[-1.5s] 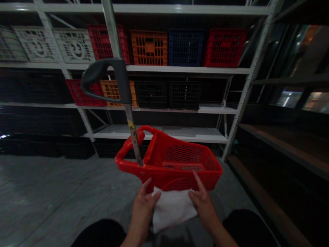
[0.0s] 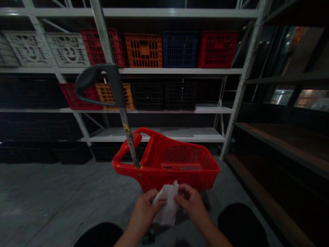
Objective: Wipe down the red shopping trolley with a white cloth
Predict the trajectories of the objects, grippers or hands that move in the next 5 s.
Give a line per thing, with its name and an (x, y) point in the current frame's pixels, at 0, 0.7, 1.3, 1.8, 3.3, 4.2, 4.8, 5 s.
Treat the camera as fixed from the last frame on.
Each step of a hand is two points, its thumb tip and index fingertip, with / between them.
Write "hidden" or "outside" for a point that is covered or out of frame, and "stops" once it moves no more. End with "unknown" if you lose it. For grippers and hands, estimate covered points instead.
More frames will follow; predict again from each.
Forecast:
white cloth: (167, 203) (165, 210) (176, 197) (188, 167) (168, 172) (191, 173) (193, 176) (200, 177)
left hand: (164, 201)/(161, 203) (164, 198)/(164, 194) (160, 205)/(167, 200) (136, 178)/(134, 165) (141, 160)/(136, 164) (137, 159)/(133, 162) (132, 154)/(128, 157) (130, 152)/(127, 152)
right hand: (174, 198)/(174, 193) (175, 201)/(169, 202) (193, 182)/(178, 184) (189, 167)/(187, 160) (179, 179)/(168, 169) (199, 181)/(189, 169) (203, 185)/(193, 173) (209, 185)/(200, 174)

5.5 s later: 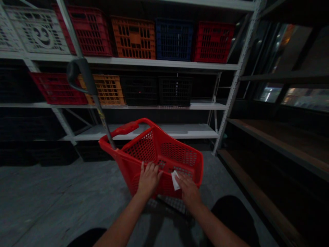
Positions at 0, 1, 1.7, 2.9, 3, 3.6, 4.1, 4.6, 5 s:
white cloth: (175, 180) (165, 184) (180, 190) (186, 177) (182, 181) (176, 192) (182, 179) (189, 178) (182, 190)
left hand: (162, 171)/(161, 168) (153, 169)/(150, 166) (168, 183)/(168, 183) (166, 182)/(164, 182) (166, 182)/(165, 181) (162, 187)/(163, 186) (175, 195)/(171, 197) (175, 198)/(173, 202) (170, 203)/(169, 208)
right hand: (185, 186)/(175, 177) (172, 192)/(165, 182) (180, 207)/(173, 195) (193, 187)/(186, 177) (188, 191)/(182, 181) (178, 202)/(174, 190) (186, 184)/(181, 181) (194, 182)/(188, 175) (188, 190)/(183, 188)

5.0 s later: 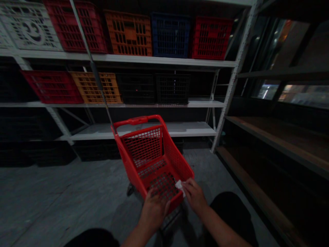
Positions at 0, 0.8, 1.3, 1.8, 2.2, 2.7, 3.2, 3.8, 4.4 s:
red shopping trolley: (153, 164) (157, 169) (152, 168) (152, 168) (154, 166) (153, 165) (152, 167) (152, 170) (157, 167)
white cloth: (180, 187) (195, 170) (174, 188) (174, 189) (175, 166) (174, 158) (166, 178) (165, 172) (157, 182)
left hand: (168, 200)/(166, 205) (154, 205)/(150, 211) (171, 194)/(168, 197) (168, 197)/(165, 200) (167, 195)/(163, 199) (163, 196)/(160, 201) (154, 202)/(152, 207) (139, 206)/(138, 212) (149, 194)/(148, 199)
right hand: (185, 187)/(181, 185) (198, 171)/(194, 168) (176, 190)/(173, 190) (175, 190)/(174, 191) (175, 167)/(174, 168) (175, 157)/(174, 158) (167, 178)/(164, 179) (165, 180)/(161, 182) (159, 185)/(155, 185)

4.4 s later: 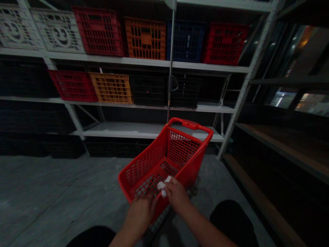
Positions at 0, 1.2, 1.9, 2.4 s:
red shopping trolley: (164, 169) (165, 167) (163, 167) (160, 164)
white cloth: (164, 185) (171, 172) (188, 157) (170, 165)
left hand: (155, 198)/(154, 202) (151, 193)/(148, 197) (139, 187)/(135, 192) (158, 171)/(153, 171)
right hand: (166, 189)/(161, 188) (174, 173)/(170, 172) (191, 159)/(187, 158) (174, 166)/(170, 169)

